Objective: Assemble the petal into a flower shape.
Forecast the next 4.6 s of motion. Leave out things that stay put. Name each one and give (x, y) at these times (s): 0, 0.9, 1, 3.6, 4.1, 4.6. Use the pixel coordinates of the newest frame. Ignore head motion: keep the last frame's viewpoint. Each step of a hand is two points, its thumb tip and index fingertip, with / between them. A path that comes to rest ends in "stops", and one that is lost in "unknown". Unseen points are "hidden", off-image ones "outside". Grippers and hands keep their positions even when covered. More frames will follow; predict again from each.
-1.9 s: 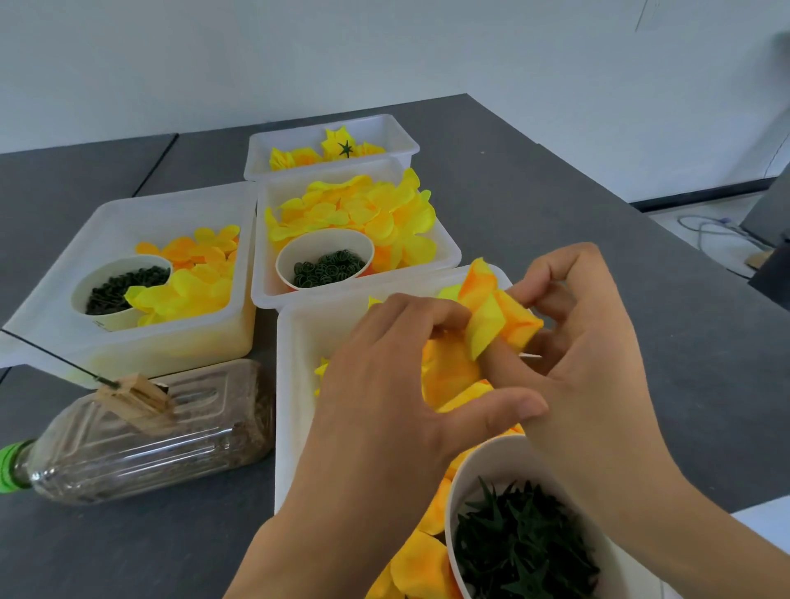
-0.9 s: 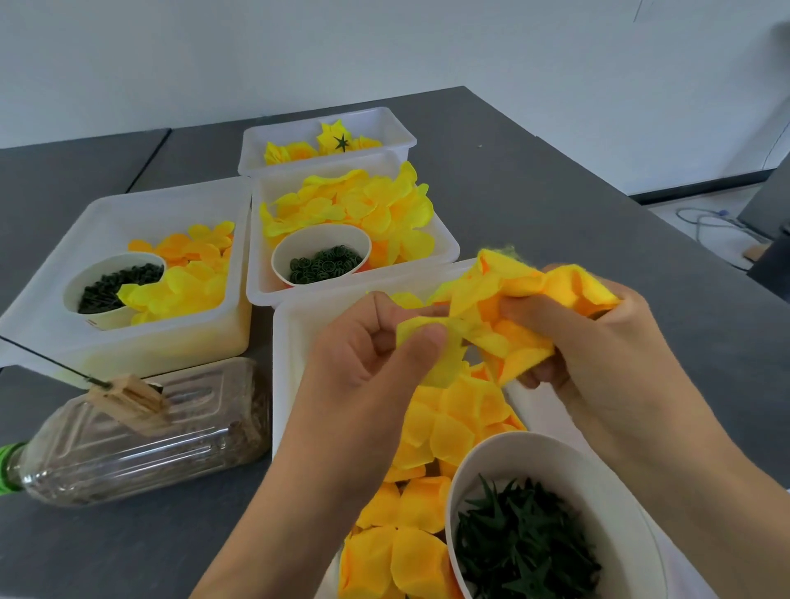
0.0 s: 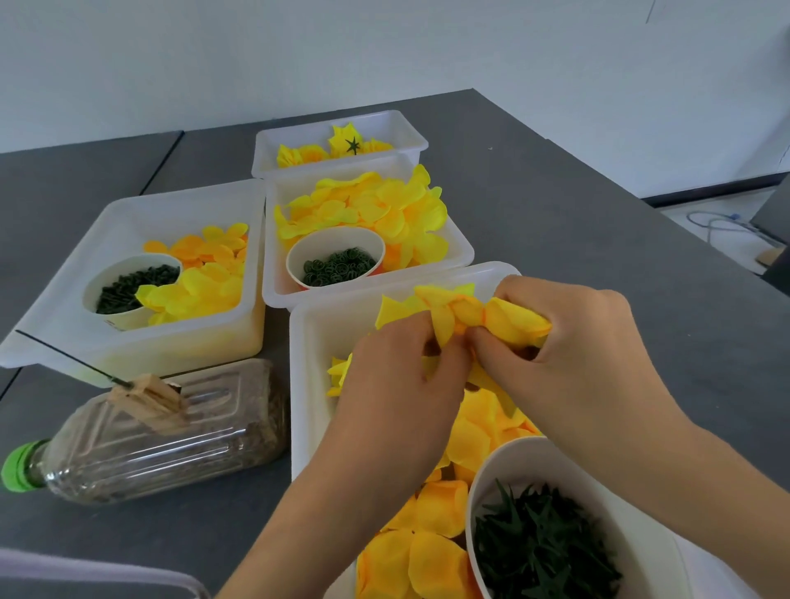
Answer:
orange-yellow fabric petal stack: (484, 321) (593, 263) (571, 281) hidden hidden hidden
thin yellow fabric petal layer: (413, 311) (402, 360) (412, 352) hidden hidden hidden
left hand: (462, 325)/(473, 364) (408, 337)/(411, 358) (415, 328)/(421, 337) unknown
right hand: (470, 325)/(507, 353) (568, 271)/(606, 294) (556, 285)/(587, 309) unknown

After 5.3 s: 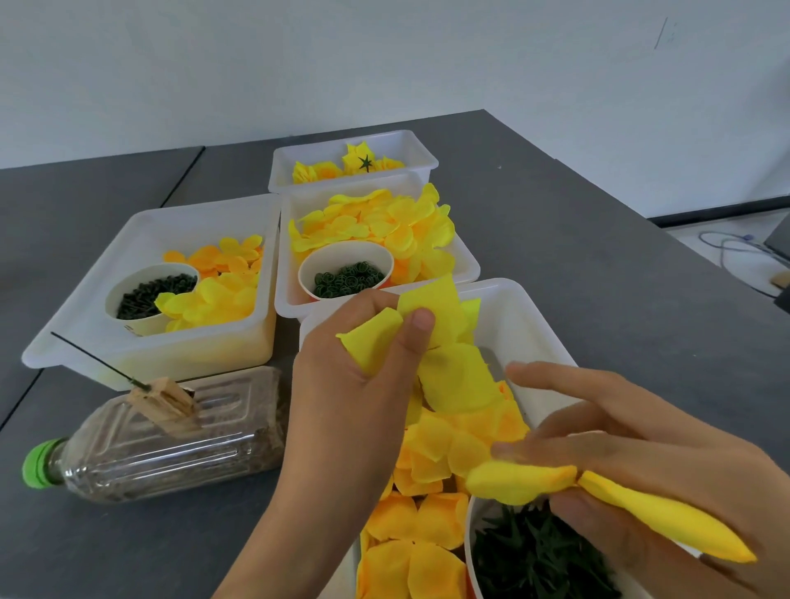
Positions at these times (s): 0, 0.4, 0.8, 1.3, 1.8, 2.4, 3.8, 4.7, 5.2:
orange-yellow fabric petal stack: hidden hidden hidden (518, 393) (475, 386) (476, 397) (551, 524) stops

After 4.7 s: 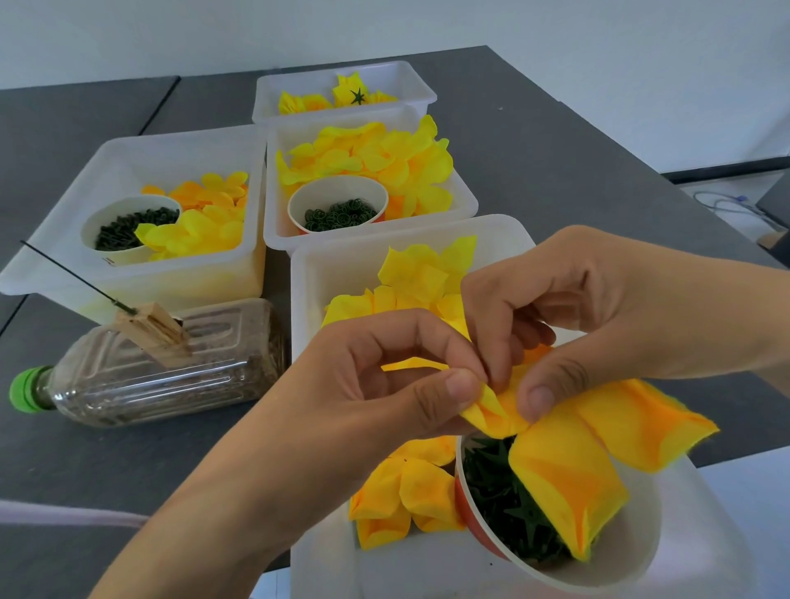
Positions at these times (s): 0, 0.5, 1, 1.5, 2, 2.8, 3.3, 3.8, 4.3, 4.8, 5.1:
orange-yellow fabric petal stack: (549, 420) (545, 420) (502, 386) (468, 363) (439, 308) (438, 291) (429, 293) (421, 300) (393, 293) (326, 282) (377, 323)
thin yellow fabric petal layer: hidden hidden hidden hidden hidden (493, 275) (501, 290) (481, 303) (483, 317) (555, 284) (478, 314)
left hand: (471, 382)/(488, 381) (468, 380)/(485, 385) (455, 356)/(450, 353) (438, 358)/(437, 315) (436, 325)/(424, 276) (451, 293)/(418, 252) (416, 305)/(418, 263) (405, 285)/(403, 254) (357, 284)/(363, 245) (259, 255)/(278, 223) (342, 281)/(342, 259)
right hand: (481, 388)/(494, 370) (480, 399)/(481, 367) (453, 398)/(452, 385) (482, 319)/(486, 332) (480, 297)/(467, 285) (451, 278)/(477, 310) (462, 299)/(469, 314) (422, 311)/(405, 311) (462, 308)/(456, 354) (538, 277)/(536, 317) (459, 244)/(466, 191)

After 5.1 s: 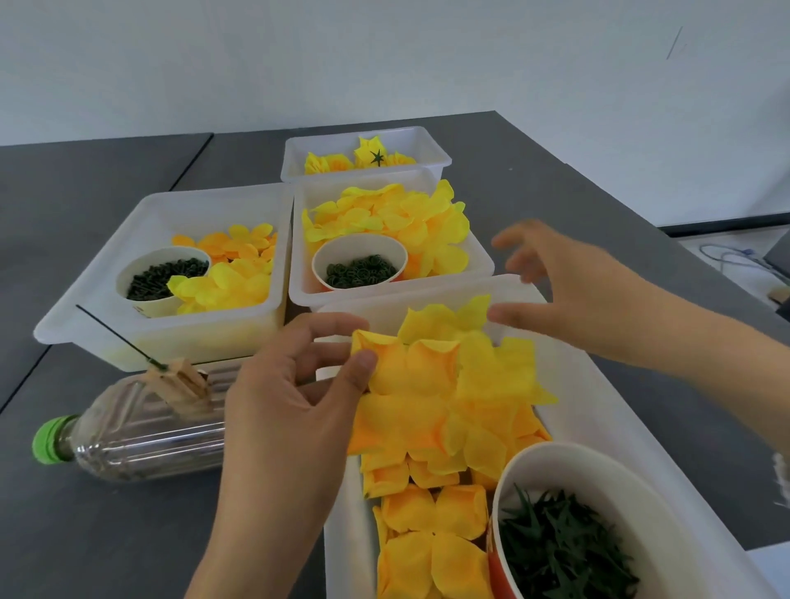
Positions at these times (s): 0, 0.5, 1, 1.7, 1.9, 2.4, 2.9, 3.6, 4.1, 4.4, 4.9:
orange-yellow fabric petal stack: (405, 393) (421, 395) (432, 397) (440, 381) (442, 387) (423, 367) (416, 353) (402, 358) (430, 369) (443, 370) (471, 396)
thin yellow fabric petal layer: hidden hidden hidden (452, 360) (490, 352) (495, 361) (501, 360) (489, 371) hidden hidden hidden
left hand: (372, 349)/(374, 330) (403, 369)/(392, 362) (406, 363)/(408, 355) (444, 361)/(429, 334) (455, 371)/(443, 345) (425, 366)/(417, 346) (388, 338)/(396, 330) (405, 352)/(401, 337) (427, 344)/(370, 327) (438, 366)/(398, 318) (467, 357)/(474, 370)
right hand: (481, 311)/(487, 260) (391, 399)/(407, 373) (448, 364)/(464, 388) (423, 397)/(432, 350) (452, 368)/(433, 370) (479, 358)/(487, 385) (527, 356)/(558, 384) (496, 307)/(500, 283) (444, 379)/(438, 371) (466, 367)/(455, 349) (469, 327)/(482, 345)

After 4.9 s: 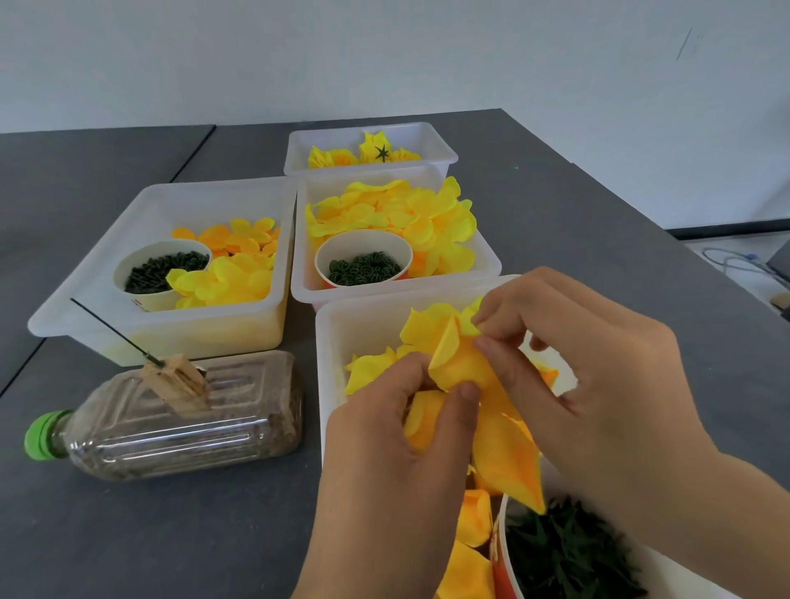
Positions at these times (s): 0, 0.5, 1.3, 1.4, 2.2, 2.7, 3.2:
orange-yellow fabric petal stack: (481, 401) (482, 416) (493, 422) (492, 428) hidden hidden hidden
left hand: (478, 361)/(485, 375) (481, 376)/(482, 380) (493, 383)/(492, 428) (498, 392)/(495, 430) unknown
right hand: (481, 329)/(494, 348) (531, 327)/(552, 348) (479, 362)/(511, 385) (473, 352)/(500, 386) unknown

